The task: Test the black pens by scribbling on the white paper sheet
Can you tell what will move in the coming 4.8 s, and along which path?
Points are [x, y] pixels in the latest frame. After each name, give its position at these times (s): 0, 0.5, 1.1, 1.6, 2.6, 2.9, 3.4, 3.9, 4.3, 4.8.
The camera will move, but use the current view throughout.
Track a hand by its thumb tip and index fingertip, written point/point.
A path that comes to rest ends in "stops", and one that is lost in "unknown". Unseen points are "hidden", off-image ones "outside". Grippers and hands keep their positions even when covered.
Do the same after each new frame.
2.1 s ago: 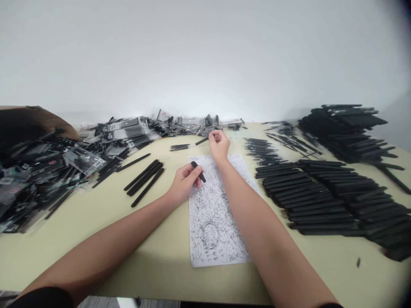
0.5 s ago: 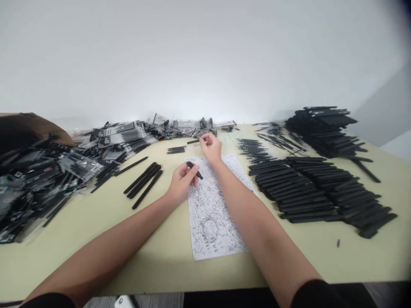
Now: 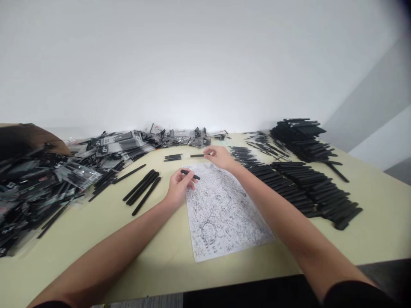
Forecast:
black pen with cap (front section): [190, 175] [194, 178] [193, 177] [194, 178] [197, 184] [197, 184] [193, 180] [194, 180] [197, 181] [197, 179]
black pen barrel: [199, 156] [212, 171] stops
thin ink refill: hidden hidden hidden hidden [230, 171] [221, 172] [215, 183] [213, 184] stops
left hand: [196, 171]/[192, 174] [201, 181]/[194, 179] [201, 180]/[195, 178] [201, 180]/[195, 177] [199, 187]/[203, 184] [200, 186]/[202, 182] [196, 181]/[196, 174] [197, 181]/[199, 177] [197, 183]/[203, 181] [199, 181]/[202, 179]
right hand: [206, 157]/[204, 154] [238, 159]/[234, 157] [252, 156]/[248, 156] [252, 156]/[250, 158] [229, 174]/[228, 173] [224, 180]/[221, 179] [222, 190]/[216, 186] [221, 190]/[215, 188] [225, 185]/[217, 184] [222, 188]/[216, 188]

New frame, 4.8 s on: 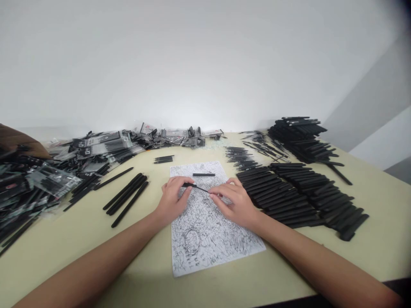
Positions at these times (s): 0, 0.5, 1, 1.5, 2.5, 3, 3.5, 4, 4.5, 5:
black pen with cap (front section): [187, 185] [179, 193] [180, 190] [187, 197] [189, 188] [183, 183] [181, 184] [174, 181] stops
black pen barrel: [204, 175] [204, 175] [204, 175] [204, 175] [204, 175] [204, 175] [205, 189] [210, 178] stops
thin ink refill: [202, 189] [192, 201] [189, 206] [193, 207] hidden hidden hidden hidden hidden hidden
left hand: [189, 187]/[193, 184] [188, 182]/[183, 171] [188, 182]/[183, 173] [186, 180]/[181, 172] [196, 191]/[197, 189] [191, 184]/[191, 184] [190, 184]/[190, 183] [180, 179]/[182, 179] stops
right hand: [213, 195]/[208, 196] [206, 230]/[195, 213] [206, 253]/[187, 221] [204, 244]/[189, 216] [211, 195]/[207, 186] [206, 195]/[209, 178] [213, 189]/[211, 183] [223, 180]/[219, 178] stops

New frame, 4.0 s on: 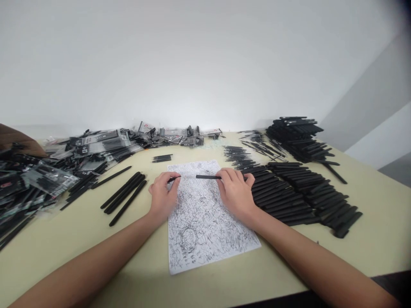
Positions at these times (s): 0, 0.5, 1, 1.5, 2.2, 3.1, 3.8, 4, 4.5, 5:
black pen with cap (front section): [172, 180] [172, 180] [173, 180] [177, 180] [182, 181] stops
left hand: [178, 178]/[180, 178] [177, 178]/[180, 178] [177, 179]/[182, 178] [178, 183]/[183, 175] [181, 184]/[187, 176] [182, 184]/[187, 180] [181, 185]/[187, 181] [181, 185]/[187, 181] stops

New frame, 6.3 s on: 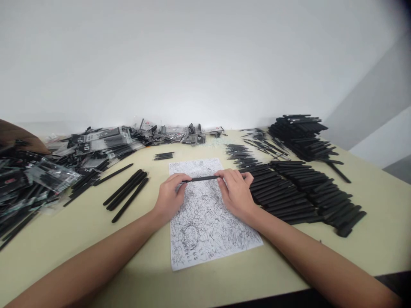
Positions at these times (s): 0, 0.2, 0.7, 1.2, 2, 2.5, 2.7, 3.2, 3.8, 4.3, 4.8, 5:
left hand: [185, 183]/[192, 181] [185, 183]/[192, 180] [184, 182]/[191, 179] [185, 182]/[192, 181] [185, 183]/[193, 180] [186, 183]/[193, 180] [186, 183]/[193, 180] [186, 183]/[193, 180] [188, 184]/[195, 181] [188, 183]/[194, 180] [193, 186]/[196, 181] [194, 187]/[197, 183]
right hand: [221, 178]/[216, 178] [220, 178]/[217, 181] [218, 180]/[215, 177] [218, 179]/[217, 184] [219, 179]/[217, 183] [218, 179]/[216, 179] [218, 178]/[218, 182] [216, 181]/[216, 179] [217, 178]/[218, 187] [217, 180]/[218, 183] [216, 179]/[219, 187] [216, 179]/[220, 189]

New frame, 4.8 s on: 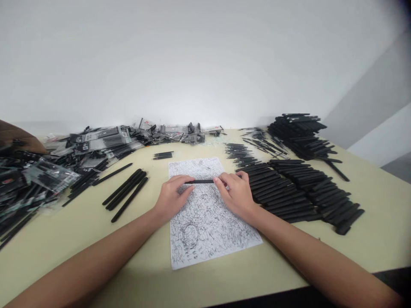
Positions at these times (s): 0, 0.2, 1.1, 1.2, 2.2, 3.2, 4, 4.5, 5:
black pen with cap (front section): [189, 182] [189, 185] [202, 187] [197, 181] [163, 172] [161, 177] [156, 184] stops
black pen barrel: [205, 181] [205, 183] [219, 190] [218, 200] hidden hidden [153, 211] stops
left hand: [192, 185]/[195, 180] [193, 186]/[196, 182] [196, 191]/[201, 184] [192, 189]/[196, 184] [158, 182]/[157, 184] [151, 185]/[156, 177] [205, 184]/[200, 176] [202, 183]/[202, 176] [198, 182]/[202, 176]
right hand: [216, 178]/[218, 186] [216, 178]/[219, 188] [212, 185]/[217, 194] [203, 201]/[212, 204] [238, 184]/[234, 182] [251, 175]/[242, 176] [228, 176]/[225, 176] [227, 175]/[223, 175] [222, 178]/[221, 179]

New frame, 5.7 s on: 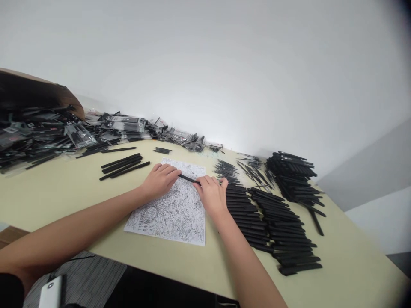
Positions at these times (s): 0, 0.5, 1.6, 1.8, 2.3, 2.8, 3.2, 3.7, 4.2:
left hand: [176, 177]/[180, 174] [176, 178]/[181, 175] [132, 195]/[135, 164] unknown

